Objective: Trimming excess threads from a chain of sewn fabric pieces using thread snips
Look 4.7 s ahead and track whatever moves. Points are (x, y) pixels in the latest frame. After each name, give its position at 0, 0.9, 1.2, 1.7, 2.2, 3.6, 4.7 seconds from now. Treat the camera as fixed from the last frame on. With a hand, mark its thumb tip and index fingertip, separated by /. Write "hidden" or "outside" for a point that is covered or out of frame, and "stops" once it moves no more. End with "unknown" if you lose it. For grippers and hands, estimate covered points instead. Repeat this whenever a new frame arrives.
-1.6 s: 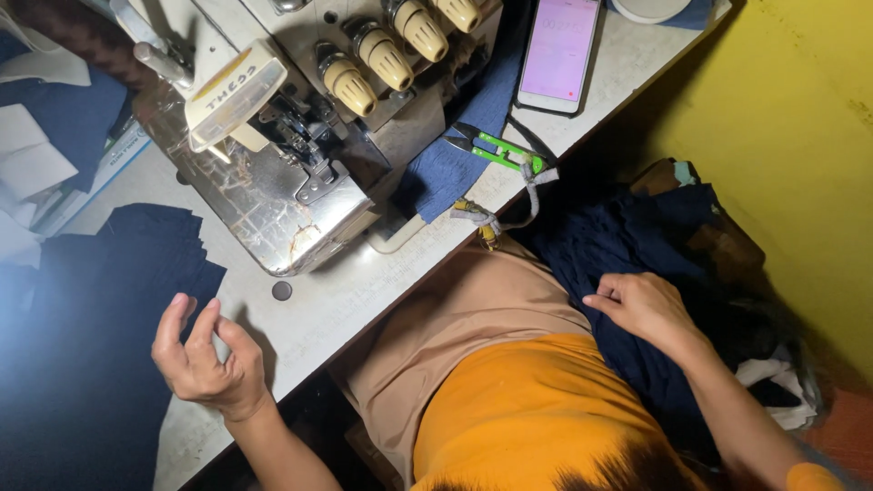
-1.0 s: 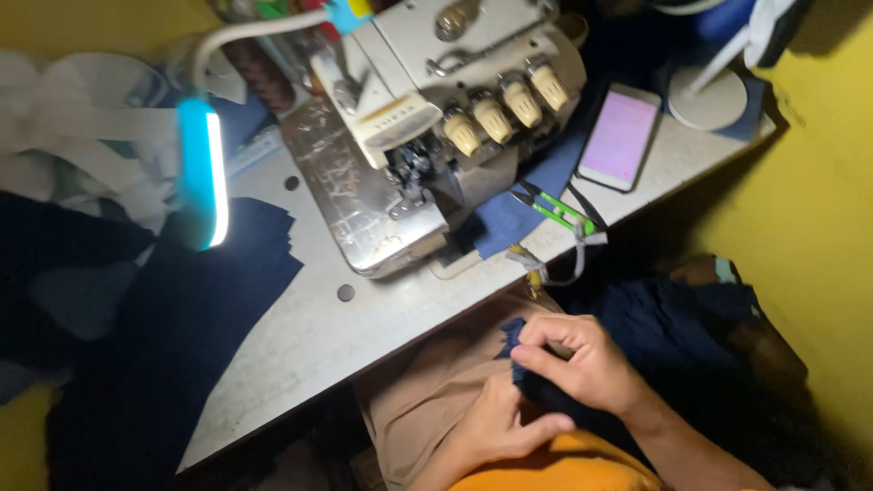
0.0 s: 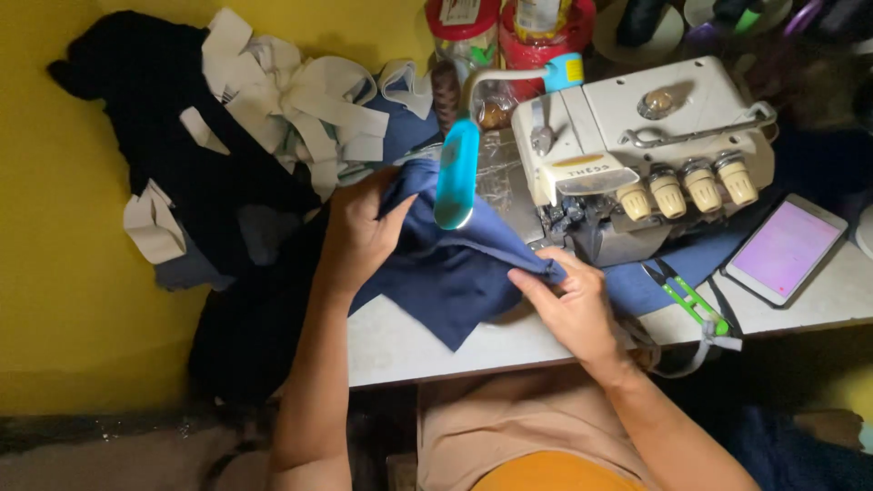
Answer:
navy crinkled fabric piece: (457, 273) (467, 339) (473, 339) (499, 307) (507, 287) (490, 294) (489, 294)
navy fabric strip: hidden hidden hidden hidden hidden (314, 258) (318, 237)
left hand: (421, 183)/(412, 184) (513, 361)/(508, 373) (474, 290)/(484, 288) (504, 252)/(505, 251) (520, 209)/(497, 223) (358, 269)/(364, 268) (296, 210)/(298, 198)
right hand: (508, 273)/(515, 277) (568, 394)/(522, 396) (494, 334)/(499, 290) (561, 310)/(568, 314) (577, 286)/(577, 292) (576, 289)/(573, 304) (577, 284)/(569, 297)

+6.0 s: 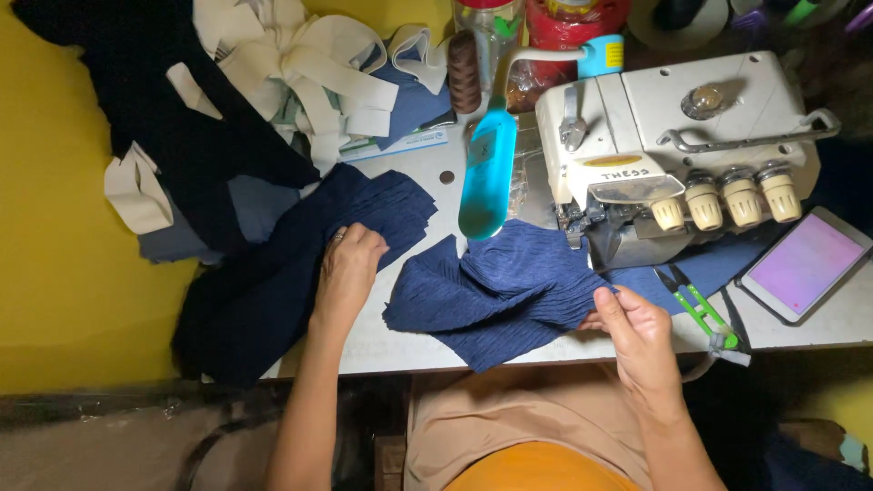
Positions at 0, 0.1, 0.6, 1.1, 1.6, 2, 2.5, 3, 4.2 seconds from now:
navy crinkled fabric piece: (494, 293) (493, 291) (497, 291) (498, 289) (517, 324) (521, 323) (533, 316) (541, 314) (455, 295)
navy fabric strip: (321, 252) (319, 252) (310, 247) (305, 235) (557, 269) (561, 269) (566, 270) (569, 264) (521, 249)
left hand: (384, 247)/(379, 250) (375, 247)/(380, 248) (329, 215)/(334, 212) (328, 203)/(322, 187) (568, 239)/(561, 239) (567, 237)/(563, 238) (567, 235)/(552, 244) (567, 226)/(557, 229) (588, 306)/(595, 287)

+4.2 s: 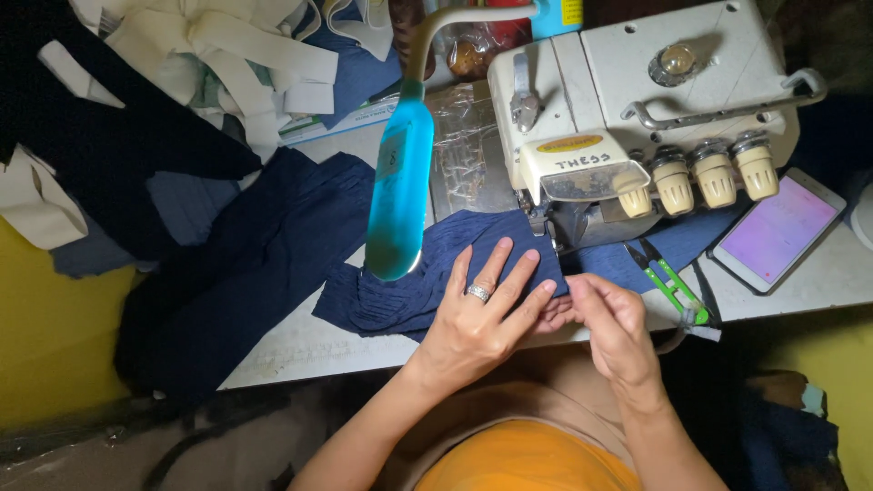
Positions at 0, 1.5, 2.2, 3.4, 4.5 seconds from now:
navy crinkled fabric piece: (402, 300) (445, 311) (501, 291) (508, 287) (473, 276)
navy fabric strip: (471, 245) (315, 258) (471, 196) (471, 196) hidden
left hand: (543, 310)/(551, 287) (255, 306)/(217, 250) (405, 295)/(478, 292) (517, 291)/(517, 247) (312, 224)/(291, 209)
right hand: (572, 285)/(553, 286) (499, 359)/(511, 365) (590, 291)/(526, 289) (549, 319)/(528, 317) (551, 279)/(551, 273)

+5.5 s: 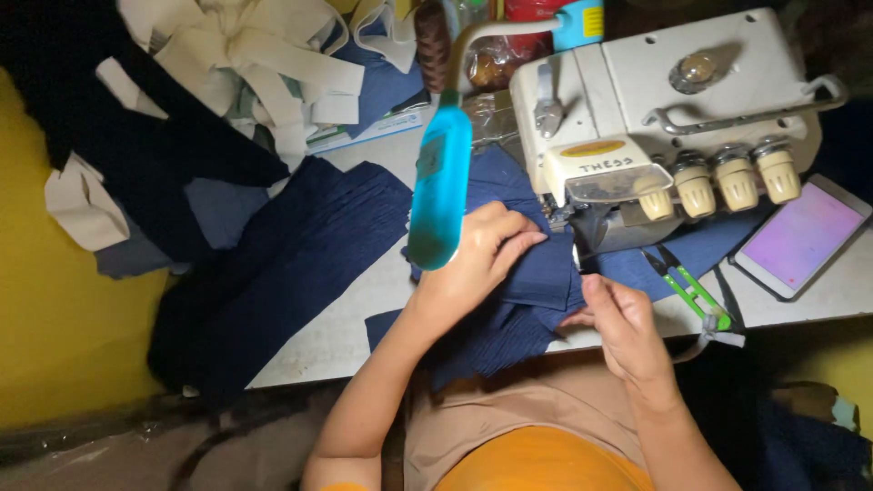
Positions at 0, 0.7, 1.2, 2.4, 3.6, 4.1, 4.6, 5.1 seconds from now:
navy crinkled fabric piece: (498, 327) (504, 333) (503, 328) (481, 227) (505, 262) (457, 123) stops
navy fabric strip: (525, 273) (534, 279) (533, 263) (522, 253) (480, 319) hidden hidden hidden
left hand: (539, 235)/(538, 236) (535, 236)/(529, 238) (537, 220)/(533, 217) (575, 334)/(575, 290) (458, 300)/(441, 222) (492, 233)/(455, 182) (508, 339)/(512, 327) outside/(716, 483)
right hand: (588, 280)/(566, 290) (558, 298)/(558, 305) (566, 275)/(563, 285) (588, 290)/(564, 294) (594, 319)/(597, 361) (784, 396)/(768, 418) (723, 453)/(729, 446) (764, 460)/(746, 425)

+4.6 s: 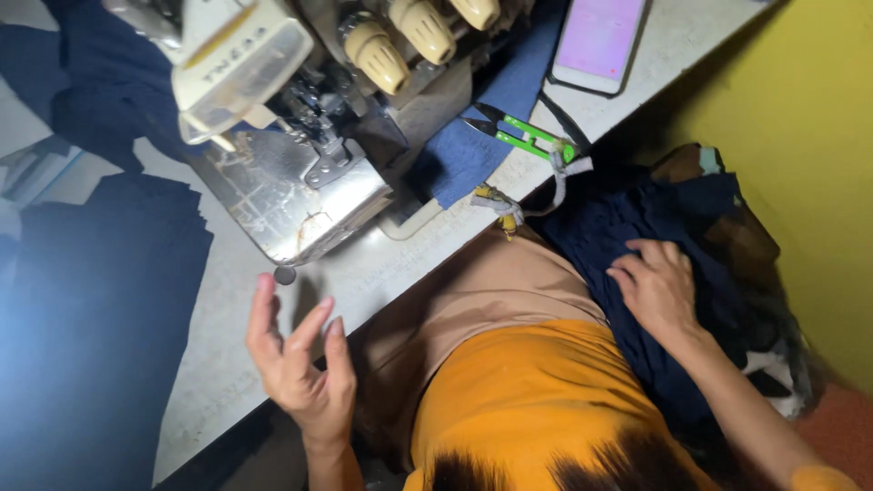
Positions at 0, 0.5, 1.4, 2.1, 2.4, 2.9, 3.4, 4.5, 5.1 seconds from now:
navy crinkled fabric piece: hidden (586, 326) (204, 353) (246, 291) (280, 261) (275, 260) (301, 261) (296, 274) (289, 279)
navy fabric strip: hidden hidden hidden hidden hidden hidden outside (9, 378) (41, 357)
left hand: (335, 316)/(328, 303) (580, 462)/(590, 339) (341, 319)/(258, 255) (144, 231)/(122, 249) (181, 240)/(181, 262) (166, 210)/(168, 229) (55, 282)/(27, 284) (84, 348)/(93, 342) outside
right hand: (616, 272)/(620, 262) (615, 303)/(592, 274) (329, 240)/(328, 244) (350, 257)/(348, 247) (380, 237)/(391, 207) (365, 200)/(378, 180) (397, 225)/(408, 197) (390, 218)/(391, 208) (377, 229)/(375, 217)

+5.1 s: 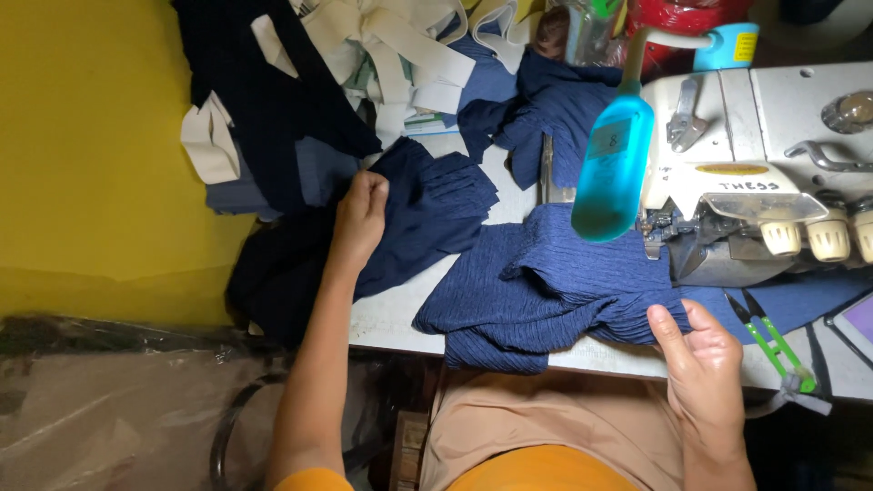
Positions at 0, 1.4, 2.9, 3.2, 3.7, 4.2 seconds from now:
navy crinkled fabric piece: (552, 291) (572, 326) (597, 320) (592, 316) (567, 276) (547, 300)
navy fabric strip: (375, 218) (524, 271) (536, 246) (544, 245) (568, 240) (569, 252)
left hand: (378, 184)/(382, 189) (660, 248)/(654, 245) (648, 246)/(621, 251) (649, 232)/(623, 237) (649, 292)/(690, 272) (659, 318)/(681, 306)
right hand: (655, 308)/(653, 300) (656, 312)/(653, 309) (648, 323)/(666, 357) (659, 308)/(679, 343) (661, 312)/(671, 324) (651, 330)/(649, 306)

